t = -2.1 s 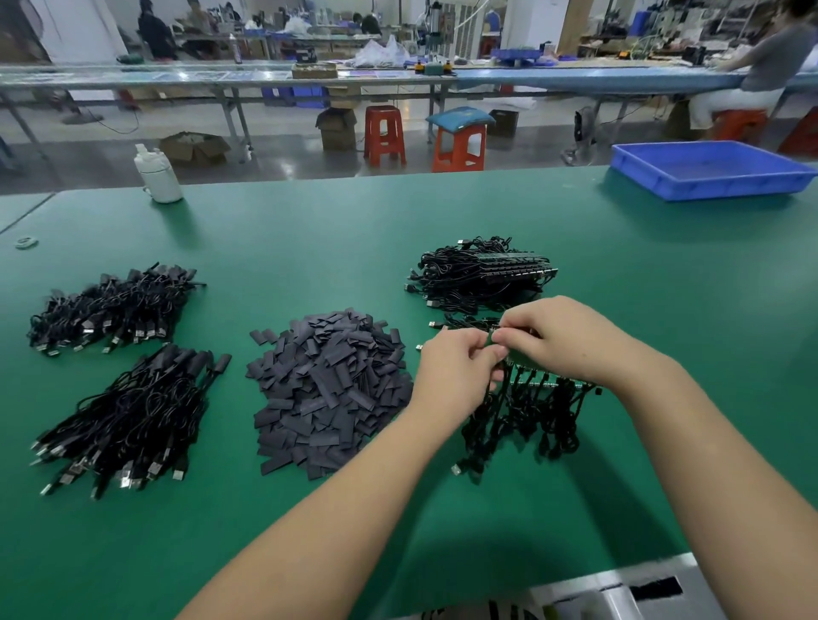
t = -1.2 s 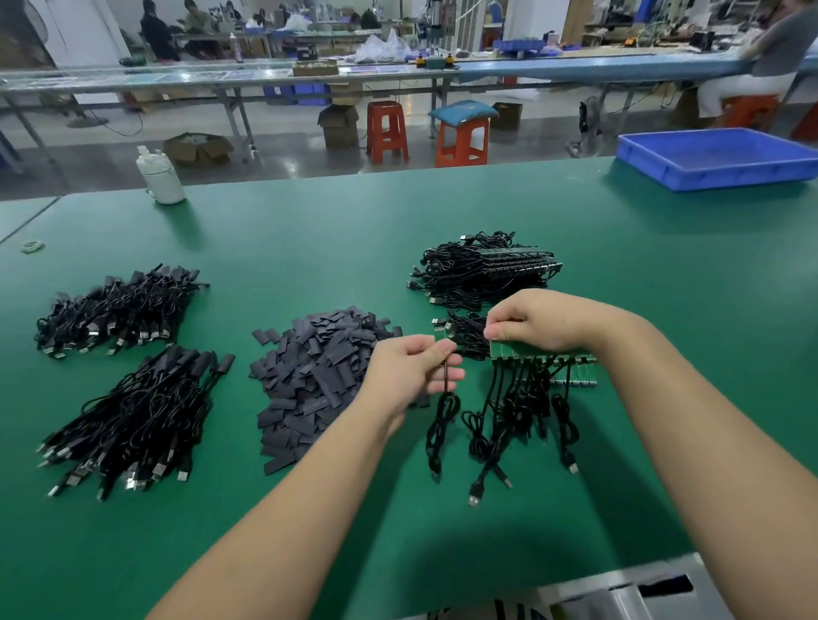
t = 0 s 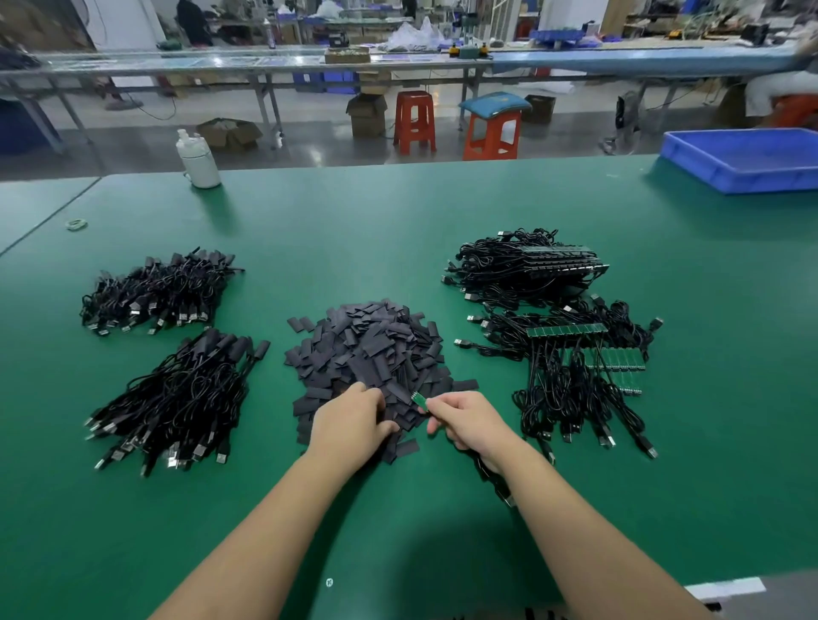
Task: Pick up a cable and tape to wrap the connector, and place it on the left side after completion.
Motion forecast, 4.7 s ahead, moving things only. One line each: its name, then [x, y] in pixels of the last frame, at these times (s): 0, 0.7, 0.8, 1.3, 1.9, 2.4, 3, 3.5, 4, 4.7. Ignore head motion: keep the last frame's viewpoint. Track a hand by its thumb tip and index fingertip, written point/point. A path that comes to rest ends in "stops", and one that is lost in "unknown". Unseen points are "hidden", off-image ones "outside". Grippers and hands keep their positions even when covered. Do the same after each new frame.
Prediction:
dark gray wrapping sleeve: [385, 412] [392, 402] [394, 406] [402, 411] [408, 410] [411, 415] [421, 421] stops
left hand: [401, 419]/[379, 410] [393, 393]/[399, 396] [392, 400]/[398, 392] [396, 408]/[401, 399] [406, 410]/[410, 393] [409, 415]/[413, 397] [410, 433]/[418, 412] [420, 436]/[416, 426] [419, 434]/[423, 419] [405, 436]/[421, 419]
right hand: [428, 403]/[420, 417] [428, 419]/[418, 420] [427, 416]/[420, 428] [430, 414]/[424, 427] [430, 415]/[424, 431] [429, 417]/[423, 433] [428, 425]/[425, 443] [428, 426]/[425, 441] [428, 425]/[421, 439] [431, 427]/[428, 447]

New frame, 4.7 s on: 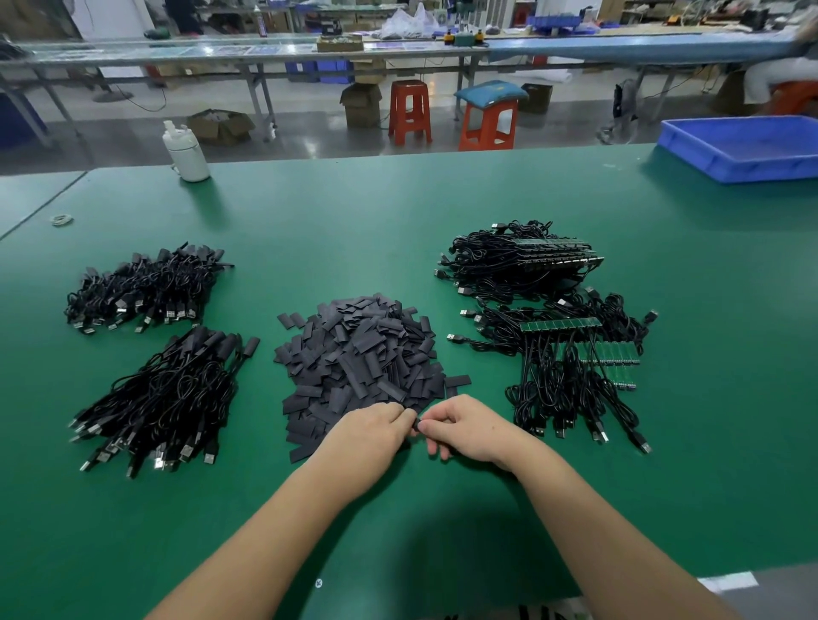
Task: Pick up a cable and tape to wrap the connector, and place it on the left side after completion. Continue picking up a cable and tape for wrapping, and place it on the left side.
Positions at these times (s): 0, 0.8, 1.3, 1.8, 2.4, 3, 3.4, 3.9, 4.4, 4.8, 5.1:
circuit board strip with attached black cables: [557, 376] [557, 376] [546, 386] [554, 381] [543, 414] [545, 419] [544, 418] [541, 419] [535, 417] [532, 403] [532, 403]
black USB cable: hidden [372, 438] [199, 398] hidden hidden hidden hidden hidden hidden hidden hidden
black USB cable: hidden hidden hidden hidden [510, 426] [503, 433] [501, 432] [504, 435] [492, 419] [483, 430] [478, 447]
dark gray wrapping sleeve: [417, 421] [398, 368] hidden hidden hidden hidden hidden hidden hidden hidden hidden
left hand: [396, 433]/[412, 416] [392, 384]/[394, 388] [197, 360]/[182, 374] [357, 368]/[364, 360] [496, 359]/[489, 358] [502, 355]/[508, 361] [501, 346]/[504, 346] [490, 342]/[496, 356] [476, 329]/[468, 335] [410, 337]/[414, 348] [392, 397]/[397, 380]
right hand: [422, 425]/[419, 445] [404, 366]/[401, 357] [550, 349]/[543, 312] [548, 324]/[552, 308] [536, 371]/[524, 349] [522, 322]/[527, 309] [499, 329]/[498, 333] [494, 328]/[500, 337] [477, 317]/[459, 340] [436, 354]/[428, 367] [427, 376]/[420, 390]

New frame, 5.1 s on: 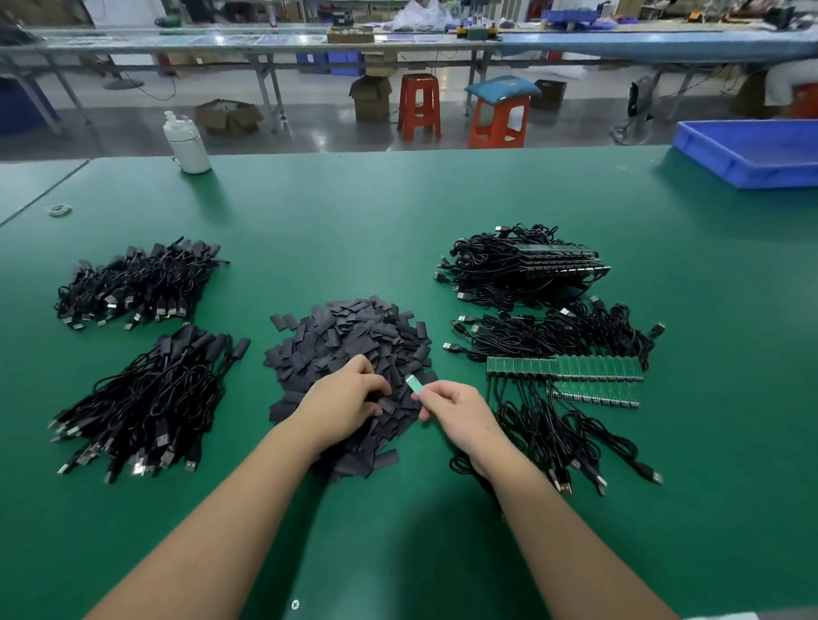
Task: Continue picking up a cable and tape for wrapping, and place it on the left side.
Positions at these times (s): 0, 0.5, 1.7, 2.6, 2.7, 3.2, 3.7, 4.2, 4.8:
black USB cable: [469, 465] [469, 482] [464, 482] [463, 486] [464, 487] [465, 491] [458, 483] [460, 483] [467, 490]
dark gray wrapping sleeve: [378, 399] [388, 397] [381, 413] [379, 419] [381, 417] [385, 427] [393, 425] [398, 426] [401, 422]
left hand: [382, 407]/[389, 389] [393, 396]/[396, 382] [373, 410]/[381, 399] [378, 413]/[388, 397] [378, 411]/[386, 396] [379, 422]/[389, 408] [387, 420]/[397, 410] [395, 421]/[409, 410] [381, 433]/[403, 410]
right hand: [419, 388]/[410, 403] [425, 405]/[409, 417] [413, 418]/[403, 409] [408, 426]/[401, 415] [410, 426]/[402, 416] [406, 434]/[399, 424] [404, 428]/[398, 423] [408, 431]/[401, 416] [408, 429]/[393, 420]

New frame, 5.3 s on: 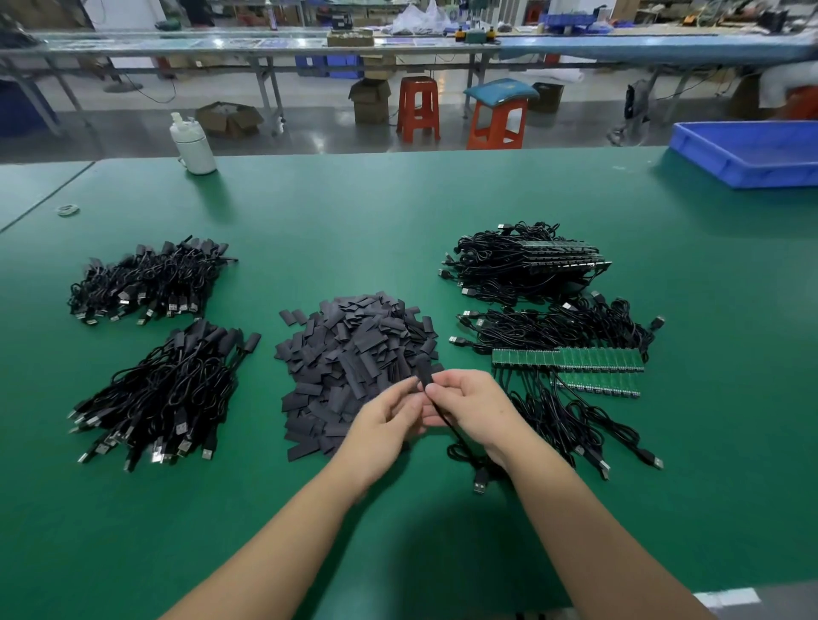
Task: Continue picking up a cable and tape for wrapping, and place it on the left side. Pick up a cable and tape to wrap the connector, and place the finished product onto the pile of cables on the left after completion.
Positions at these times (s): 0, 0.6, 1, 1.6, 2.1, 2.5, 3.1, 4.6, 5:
circuit board strip with attached black cables: [537, 408] [537, 408] [528, 424] [529, 423] [538, 423] [532, 427] [525, 435] [535, 415] [535, 415]
black USB cable: [464, 451] [397, 447] [260, 414] [255, 364] [225, 361] [205, 400] [205, 400] hidden hidden
black USB cable: hidden [473, 443] [479, 430] [481, 429] [482, 431] [474, 452] [472, 472] [494, 486] [497, 486]
dark gray wrapping sleeve: [424, 373] [433, 323] [280, 312] [265, 340] [240, 341] [228, 342] stops
left hand: [419, 404]/[421, 380] [413, 402]/[424, 394] [265, 360]/[259, 367] [258, 400]/[257, 360] [221, 403]/[219, 368] [286, 370]/[290, 346] [477, 378]/[479, 393] [349, 404]/[345, 379] [343, 395]/[341, 370]
right hand: [428, 390]/[418, 388] [424, 340]/[413, 343] [489, 340]/[494, 337] [499, 372]/[515, 346] [500, 367]/[520, 333] [493, 348]/[493, 353] [478, 358]/[477, 366] [422, 400]/[410, 418] [416, 406]/[412, 430]

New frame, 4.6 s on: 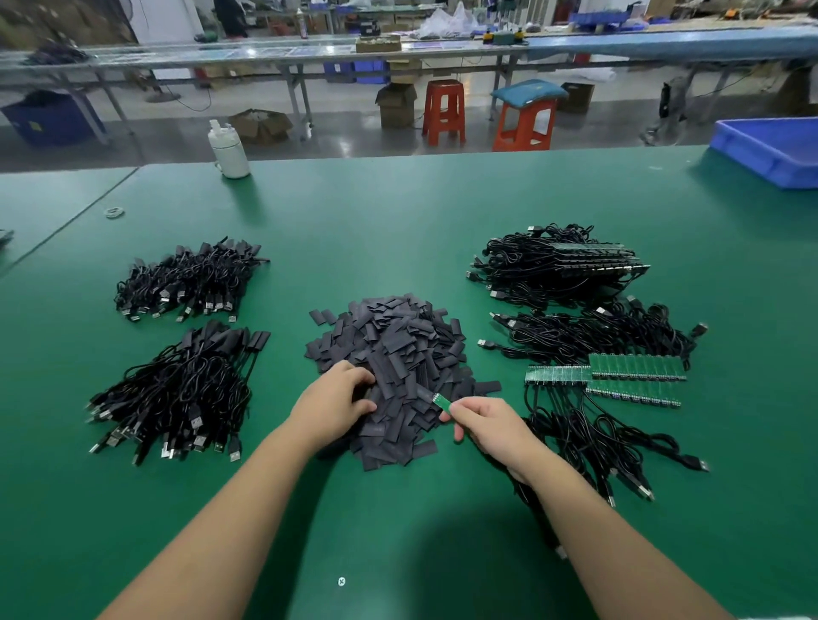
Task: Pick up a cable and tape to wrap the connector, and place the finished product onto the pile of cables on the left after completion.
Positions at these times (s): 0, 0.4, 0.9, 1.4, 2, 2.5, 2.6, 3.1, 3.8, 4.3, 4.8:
dark gray wrapping sleeve: hidden [364, 383] [346, 383] [411, 406] [414, 406] [408, 412] stops
left hand: [377, 404]/[373, 380] [372, 396]/[370, 371] [353, 384]/[351, 381] [410, 410]/[418, 394] [410, 400]/[422, 396] [406, 419]/[417, 400] [406, 419]/[418, 401] [408, 422]/[417, 401] [410, 427]/[418, 407] stops
right hand: [451, 403]/[439, 421] [444, 409]/[441, 432] [440, 414]/[441, 442] [443, 412]/[436, 435] [444, 411]/[431, 414] [439, 423]/[436, 417] stops

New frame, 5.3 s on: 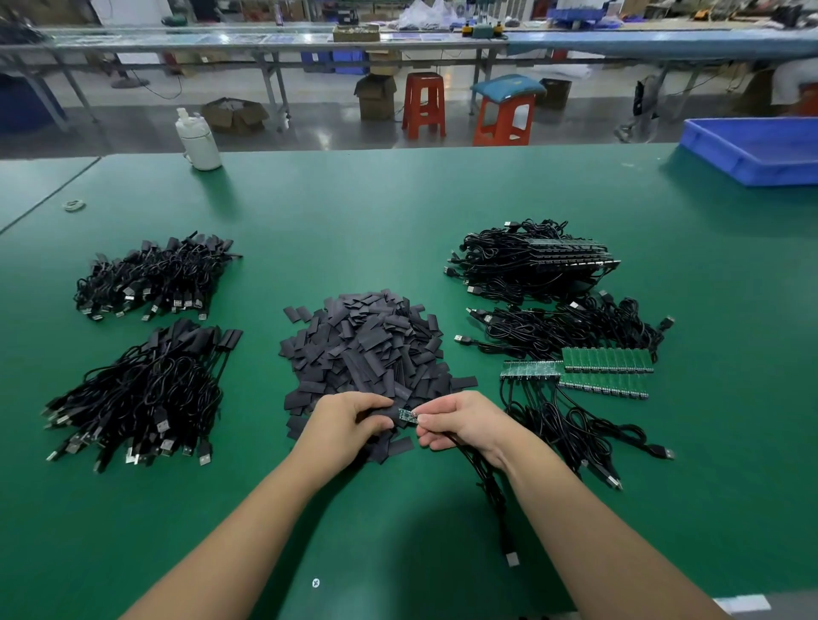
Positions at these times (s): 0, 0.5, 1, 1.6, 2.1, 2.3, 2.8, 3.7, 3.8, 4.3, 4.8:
black USB cable: [489, 484] [491, 486] [491, 487] [493, 489] [494, 490] [494, 490] [494, 489] [473, 478] [459, 467] [342, 443] [234, 391]
dark gray wrapping sleeve: [389, 413] [404, 419] [409, 420] [410, 420] [414, 420] [413, 422] [415, 419] [420, 389] [425, 369] [326, 349] [243, 332]
left hand: [390, 420]/[391, 399] [407, 423]/[413, 409] [411, 423]/[417, 412] [411, 421]/[421, 408] [413, 420]/[421, 408] [413, 423]/[423, 409] [412, 422]/[415, 410] [410, 411]/[417, 349] [413, 392]/[394, 353] [360, 370]/[367, 370] [259, 397]/[255, 373]
right hand: [417, 421]/[412, 415] [415, 422]/[411, 416] [418, 422]/[412, 417] [420, 425]/[414, 420] [419, 423]/[412, 422] [418, 425]/[410, 424] [421, 425]/[409, 417] [421, 413]/[409, 405] [423, 389]/[411, 380] [445, 351]/[448, 328] [503, 371]/[519, 353]

